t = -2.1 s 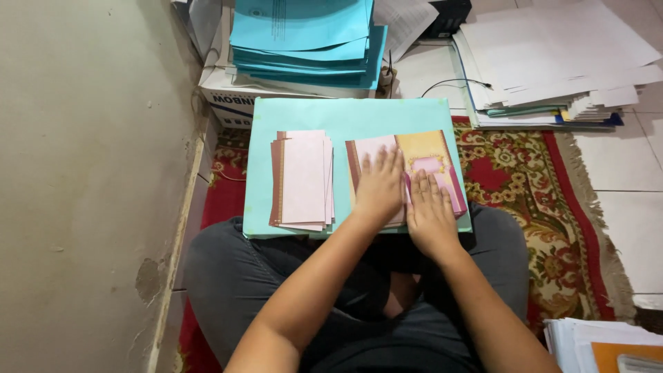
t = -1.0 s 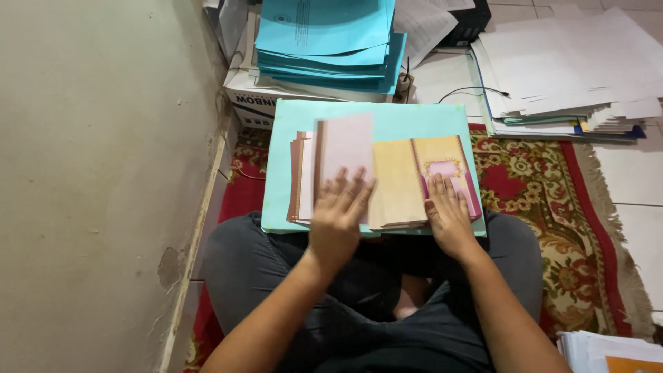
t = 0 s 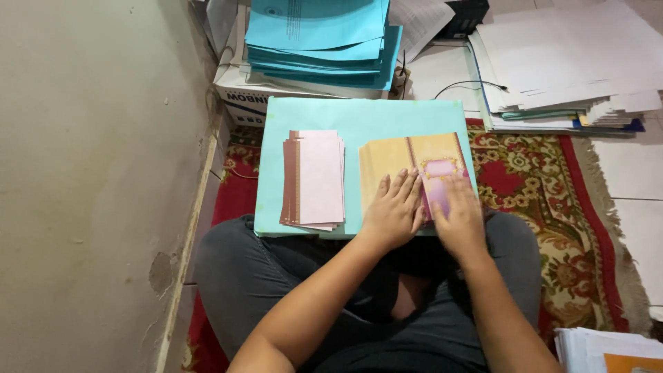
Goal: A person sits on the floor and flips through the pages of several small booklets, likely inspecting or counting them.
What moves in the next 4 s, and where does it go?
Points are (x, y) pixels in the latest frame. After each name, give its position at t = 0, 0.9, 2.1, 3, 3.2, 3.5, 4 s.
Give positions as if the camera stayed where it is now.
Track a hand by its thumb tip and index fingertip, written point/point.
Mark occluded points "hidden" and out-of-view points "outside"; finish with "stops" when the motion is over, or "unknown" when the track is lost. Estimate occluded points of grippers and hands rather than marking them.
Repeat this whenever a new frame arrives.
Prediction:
pink and gold folding card: (416, 178) (382, 173) (386, 179) (387, 185) (389, 182) (386, 183) (390, 188)
left hand: (423, 210)/(421, 179) (366, 178)/(373, 156) (406, 182)/(398, 153) stops
right hand: (433, 204)/(444, 178) (421, 209)/(408, 192) (420, 195)/(409, 169) (416, 177)/(402, 151) (412, 166)/(398, 141) (426, 212)/(411, 182) (414, 168)/(405, 143)

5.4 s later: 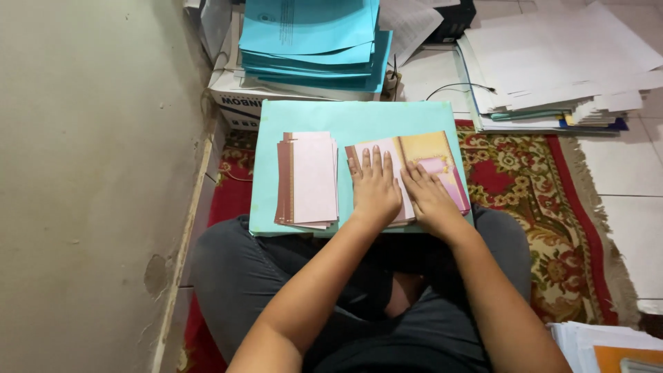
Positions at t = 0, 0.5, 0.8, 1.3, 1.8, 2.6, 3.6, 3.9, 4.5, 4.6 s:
pink and gold folding card: (377, 181) (378, 182) (378, 182) (376, 181) (378, 181) (299, 173) stops
pink and gold folding card: (432, 171) (432, 171) (432, 171) (432, 171) (432, 171) (432, 171) (409, 170) (405, 170) (376, 175) (375, 177)
left hand: (395, 181)/(387, 155) (395, 182)/(386, 155) (395, 183)/(386, 156) (396, 175)/(386, 151) (413, 212)/(413, 173) (367, 209)/(364, 185) (411, 205)/(411, 180) (412, 203)/(410, 179) (391, 181)/(387, 153) (393, 187)/(395, 164)
right hand: (413, 199)/(401, 172) (404, 177)/(391, 150) (405, 184)/(389, 160) (411, 209)/(400, 177) (423, 198)/(415, 174) (421, 205)/(407, 188) (453, 186)/(461, 171) (459, 198)/(441, 183) (409, 203)/(403, 193) (412, 204)/(403, 188)

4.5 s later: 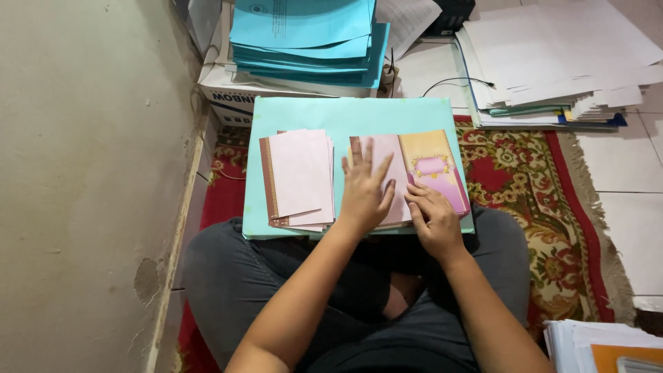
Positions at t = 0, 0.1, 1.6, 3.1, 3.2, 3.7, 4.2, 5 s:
pink and gold folding card: (378, 180) (377, 181) (379, 184) (381, 183) (380, 183) (384, 183) (378, 182) (386, 196)
left hand: (391, 182)/(388, 153) (393, 188)/(395, 164) (386, 188)/(385, 158) (400, 147)/(393, 126) (401, 164)/(390, 141) (399, 180)/(389, 151) (401, 176)/(391, 148) (406, 253)/(414, 211)
right hand: (409, 205)/(403, 195) (413, 206)/(404, 189) (404, 169)/(394, 146) (415, 212)/(407, 178) (414, 212)/(407, 177) (396, 152)/(383, 133) (421, 217)/(410, 185) (424, 210)/(415, 186)

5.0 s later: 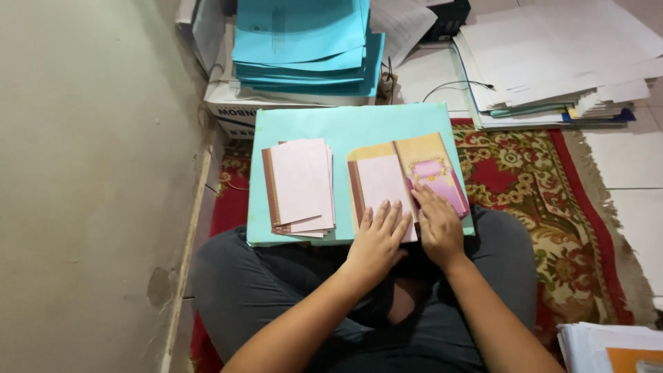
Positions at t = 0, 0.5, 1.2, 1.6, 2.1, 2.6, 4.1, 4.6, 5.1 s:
pink and gold folding card: (381, 201) (310, 188) stops
pink and gold folding card: (416, 176) (416, 176) (403, 179) (399, 180) (378, 178) (367, 186) (374, 187) stops
left hand: (404, 256)/(409, 214) (324, 232)/(330, 202) (410, 207)/(409, 179) (409, 206)/(406, 179) (406, 219)/(400, 179) (390, 193)/(388, 169) (386, 196)/(388, 175) (387, 195)/(388, 173) (385, 191)/(383, 170)
right hand: (420, 213)/(410, 190) (415, 213)/(414, 193) (445, 201)/(462, 184) (455, 192)/(462, 174) (423, 222)/(396, 190) (403, 209)/(396, 197) (404, 178)/(392, 152) (414, 205)/(401, 175) (407, 199)/(397, 169)

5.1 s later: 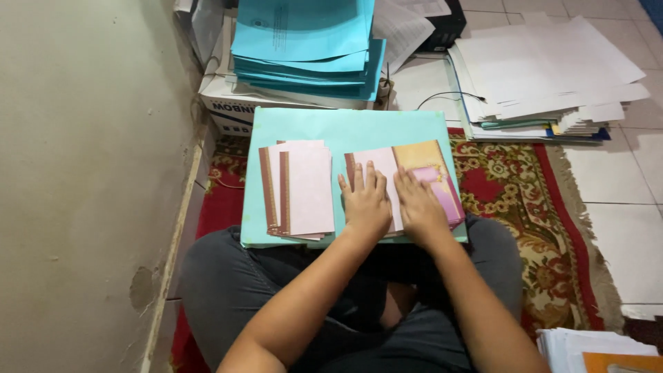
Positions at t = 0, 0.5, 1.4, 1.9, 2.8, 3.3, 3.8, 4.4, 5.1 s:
pink and gold folding card: (373, 193) (370, 193) (381, 209) (303, 184) (301, 193) stops
pink and gold folding card: (427, 179) (427, 179) (427, 179) (427, 179) (403, 188) (397, 186) (377, 192) stops
left hand: (383, 196)/(381, 175) (399, 165)/(395, 144) (415, 260)/(399, 196) (317, 207)/(333, 185) (405, 209)/(406, 184) (402, 209)/(403, 186) (360, 189)/(356, 157) (388, 197)/(386, 171) (389, 171)/(390, 148)
right hand: (403, 204)/(394, 175) (405, 225)/(399, 198) (410, 203)/(403, 180) (402, 201)/(404, 175) (442, 205)/(457, 183) (454, 194)/(453, 185) (393, 214)/(392, 191) (406, 210)/(393, 181) (412, 210)/(396, 180)

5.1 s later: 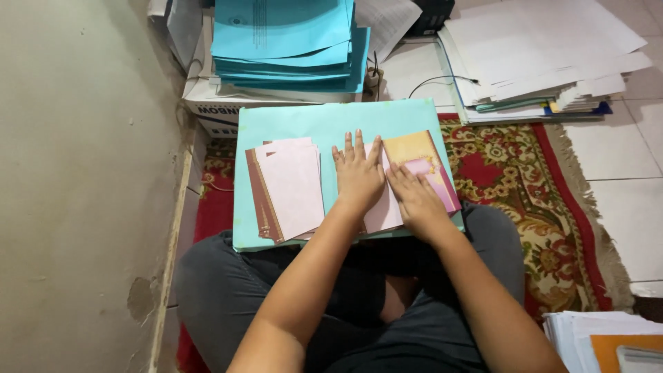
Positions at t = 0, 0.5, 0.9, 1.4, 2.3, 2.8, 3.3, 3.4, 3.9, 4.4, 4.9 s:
pink and gold folding card: (367, 189) (367, 187) (365, 187) (367, 187) (367, 187) (364, 183) (364, 183) (365, 184) (365, 185) (370, 192) (293, 180)
left hand: (378, 164)/(378, 139) (381, 164)/(381, 142) (386, 160)/(388, 136) (385, 157)/(384, 138) (386, 163)/(390, 140) (393, 177)/(391, 155) (394, 187)/(390, 160) (395, 175)/(391, 150) (393, 174)/(390, 150) (402, 215)/(396, 182) (311, 212)/(322, 184)

